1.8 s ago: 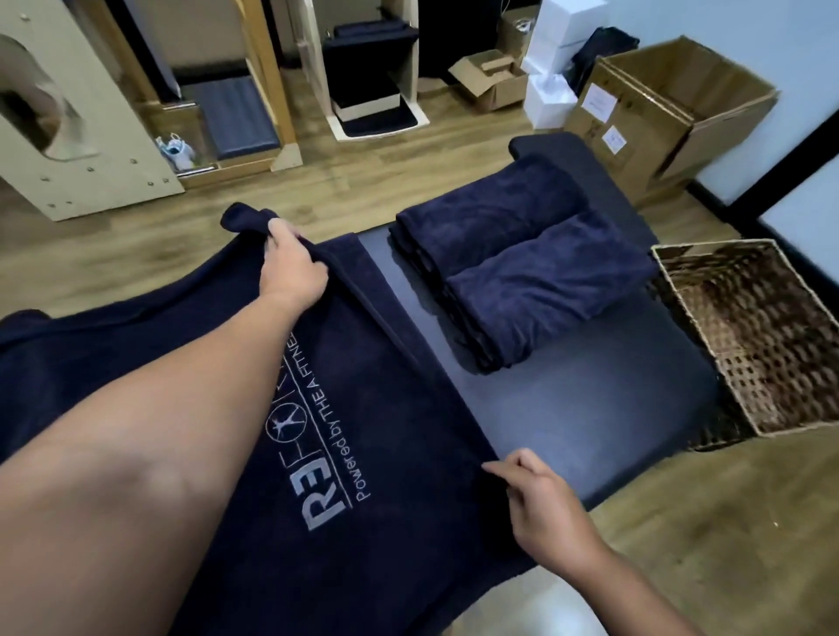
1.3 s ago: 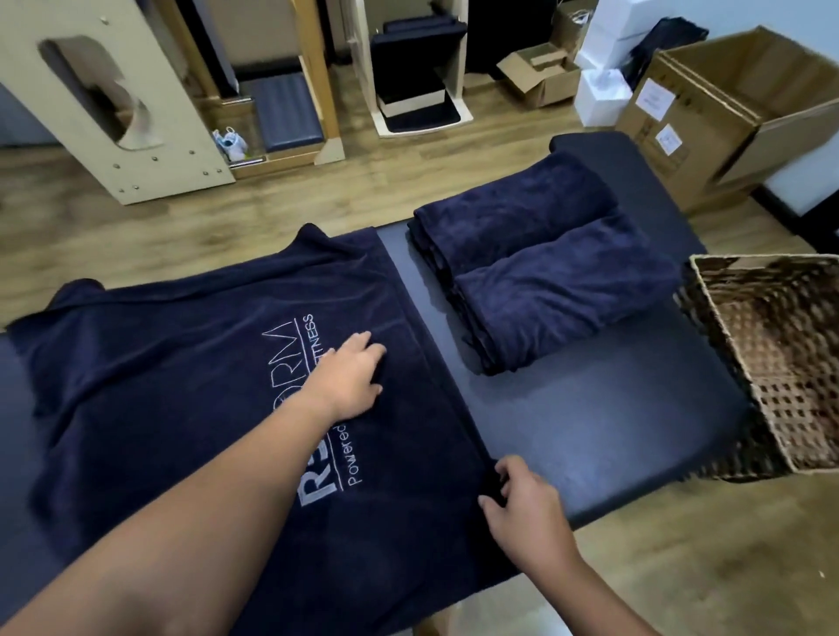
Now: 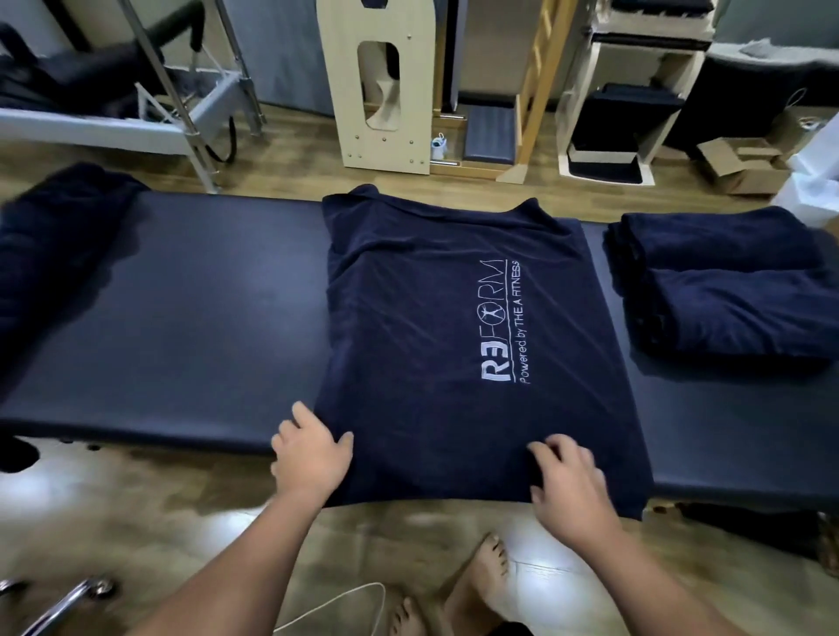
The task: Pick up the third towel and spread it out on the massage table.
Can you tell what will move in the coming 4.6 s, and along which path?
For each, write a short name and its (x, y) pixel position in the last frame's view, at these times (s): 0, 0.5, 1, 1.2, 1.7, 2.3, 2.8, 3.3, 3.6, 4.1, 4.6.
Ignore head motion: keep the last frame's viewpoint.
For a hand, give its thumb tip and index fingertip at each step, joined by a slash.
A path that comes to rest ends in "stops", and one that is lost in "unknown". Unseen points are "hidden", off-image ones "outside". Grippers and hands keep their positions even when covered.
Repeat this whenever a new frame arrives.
navy towel with white logo: (475, 344) (470, 340) (474, 335) (475, 334) (462, 333) (448, 330) (435, 331) (432, 337) (434, 335) (443, 312) (453, 292)
left hand: (346, 437)/(307, 419) (355, 412)/(342, 408) (386, 399)/(367, 405) (372, 398)/(356, 405) (331, 404)/(311, 403) (205, 395)/(193, 402) (230, 420)/(211, 439) (220, 465)/(201, 450) (292, 410)/(292, 393) (452, 319)/(436, 293) (466, 293)/(461, 240)
right hand: (534, 488)/(532, 443) (443, 469)/(439, 409) (414, 447)/(408, 398) (431, 426)/(419, 380) (434, 452)/(415, 381) (433, 451)/(418, 380) (434, 449)/(418, 382) (436, 456)/(424, 395) (442, 470)/(433, 407) (522, 344)/(527, 339) (543, 220)/(551, 212)

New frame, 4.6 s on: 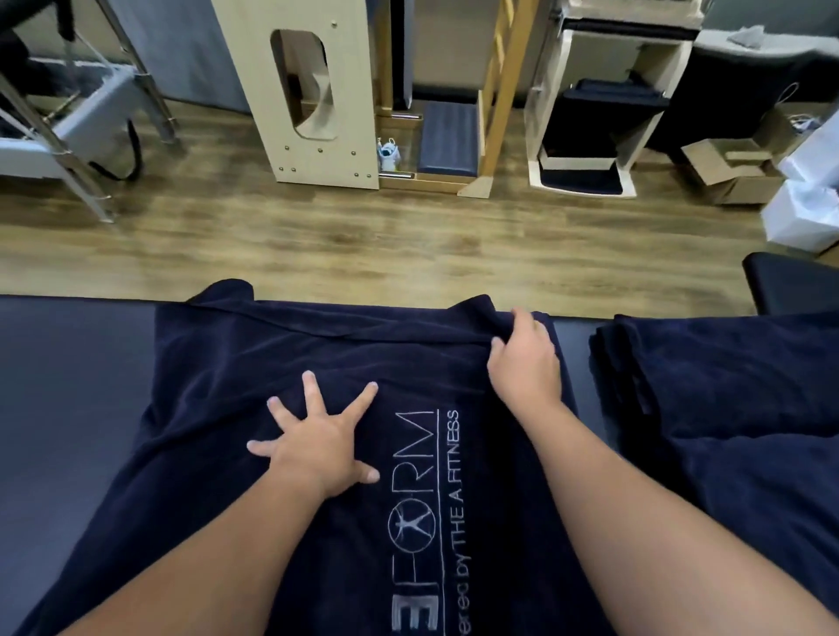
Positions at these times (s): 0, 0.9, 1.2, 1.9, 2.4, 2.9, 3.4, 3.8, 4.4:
navy towel with white logo: (354, 479) (351, 461) (352, 457) (342, 440) (338, 441) (294, 449) (272, 477) (281, 495) (259, 563)
left hand: (379, 470)/(372, 377) (378, 469)/(367, 377) (325, 431)/(318, 404) (190, 363)/(198, 360) (136, 326)/(143, 328) (91, 404)/(74, 402) (12, 511)/(24, 512) (47, 577)/(27, 583) outside
right hand: (498, 339)/(512, 322) (403, 339)/(415, 333) (324, 384)/(360, 333) (297, 406)/(292, 346) (297, 417)/(288, 342) (275, 430)/(271, 345) (154, 518)/(156, 468) (93, 622)/(98, 514) outside

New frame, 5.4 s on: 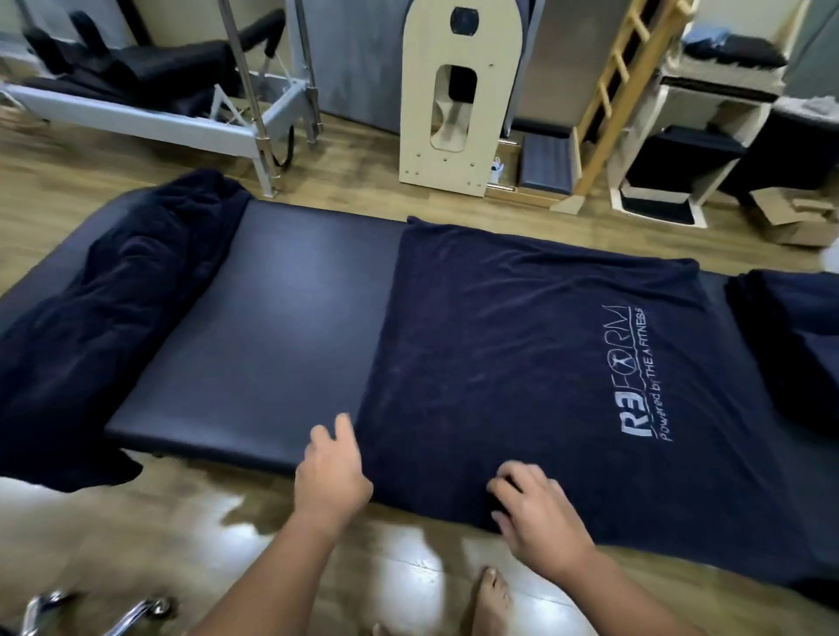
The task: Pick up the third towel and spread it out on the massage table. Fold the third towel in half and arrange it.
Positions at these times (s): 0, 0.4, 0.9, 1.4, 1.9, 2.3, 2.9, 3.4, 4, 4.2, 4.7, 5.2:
navy towel with white logo: (557, 374) (554, 375) (561, 377) (577, 382) (562, 345) (551, 316) (552, 310) (554, 313) (563, 309) (563, 309) (537, 310) (529, 307)
left hand: (348, 482)/(347, 439) (469, 504)/(473, 473) (586, 529)/(603, 499) (617, 491)/(619, 488) (623, 366)/(605, 320) (624, 341)/(608, 277) (616, 341)/(613, 275) (618, 340)/(611, 271) (622, 336)/(608, 276) (532, 257)/(523, 265) (428, 232)/(425, 226) (452, 227)/(439, 212)
right hand: (497, 527)/(493, 500) (569, 506)/(575, 479) (756, 531)/(780, 520) (791, 542)/(793, 505) (687, 421)/(687, 373) (673, 310)/(677, 313) (653, 251)/(651, 248) (687, 275)/(684, 257) (599, 273)/(602, 256) (573, 290)/(588, 253) (567, 293)/(585, 253) (570, 293)/(567, 238)

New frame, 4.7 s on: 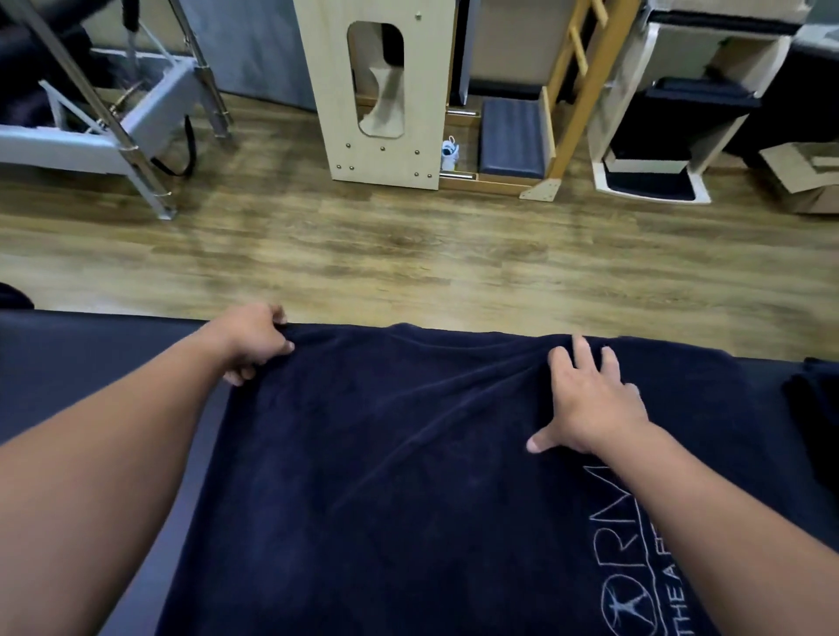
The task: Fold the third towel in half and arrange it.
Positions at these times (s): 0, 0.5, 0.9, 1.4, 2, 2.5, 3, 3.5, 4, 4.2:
navy towel with white logo: (472, 492) (457, 488) (469, 524) outside outside outside (508, 554) (496, 487) (513, 578) outside
left hand: (281, 348)/(276, 337) (321, 335)/(301, 306) (346, 415)/(338, 376) outside outside outside (251, 505)/(294, 492) outside/(364, 598) outside outside
right hand: (523, 449)/(553, 358) (529, 447)/(520, 334) (533, 483)/(536, 432) outside outside outside (821, 575)/(797, 568) outside/(645, 566) outside outside

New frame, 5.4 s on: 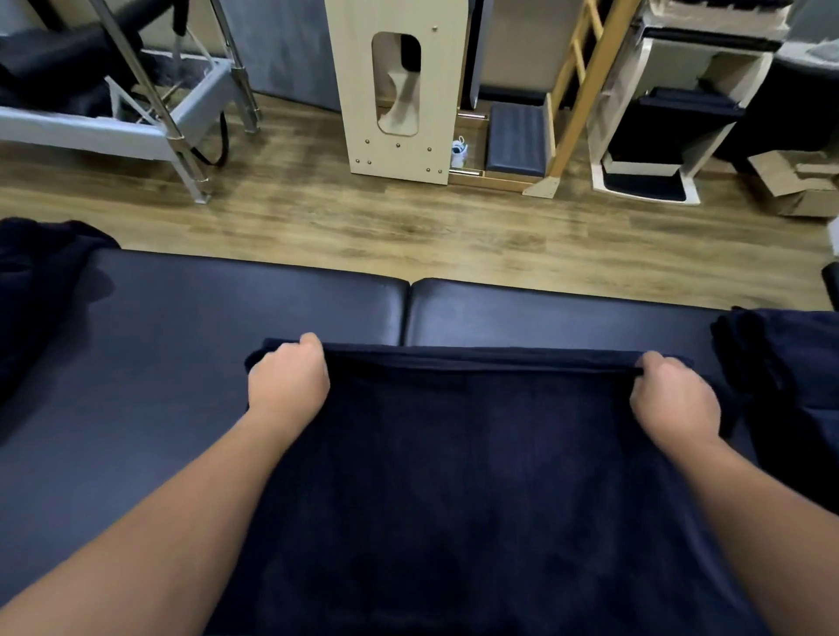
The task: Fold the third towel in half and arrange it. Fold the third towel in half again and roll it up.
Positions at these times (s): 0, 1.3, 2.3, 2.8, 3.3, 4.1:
navy towel with white logo: (482, 492) (389, 473) (559, 500) (641, 492) (631, 477) (616, 486)
left hand: (296, 364)/(299, 367) (203, 582)/(188, 588) (497, 588)/(503, 532) (821, 627)/(770, 556) (588, 565)/(531, 502) (559, 456)/(523, 403)
right hand: (653, 385)/(650, 378) (271, 420)/(244, 389) (490, 341)/(478, 347) (739, 372)/(721, 370) (653, 557)/(629, 469) (717, 628)/(704, 529)

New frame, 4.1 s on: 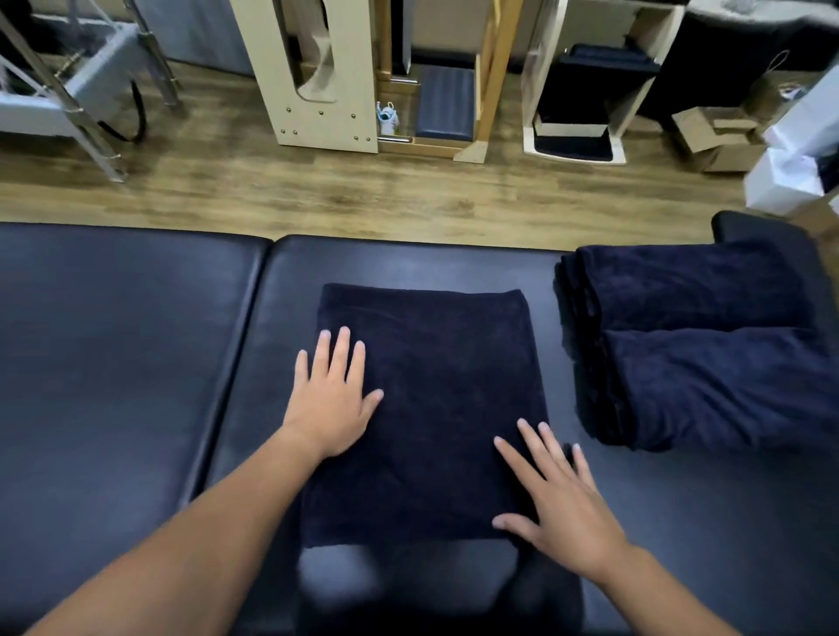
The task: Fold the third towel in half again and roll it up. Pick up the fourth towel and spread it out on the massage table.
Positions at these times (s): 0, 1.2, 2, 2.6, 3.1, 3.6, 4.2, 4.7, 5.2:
navy towel with white logo: (426, 409) (431, 327) (423, 309) (438, 426) (516, 542) outside outside outside outside
left hand: (378, 387)/(355, 343) (337, 289)/(330, 274) (360, 311)/(350, 290) (378, 406)/(365, 364) (442, 511)/(424, 449) (683, 565)/(643, 493) (718, 611)/(677, 556) outside outside
right hand: (493, 519)/(498, 439) (540, 300)/(533, 283) (458, 329)/(488, 287) (483, 442)/(522, 389) (555, 538)/(595, 474) (767, 580)/(787, 516) (802, 577)/(796, 520) outside outside

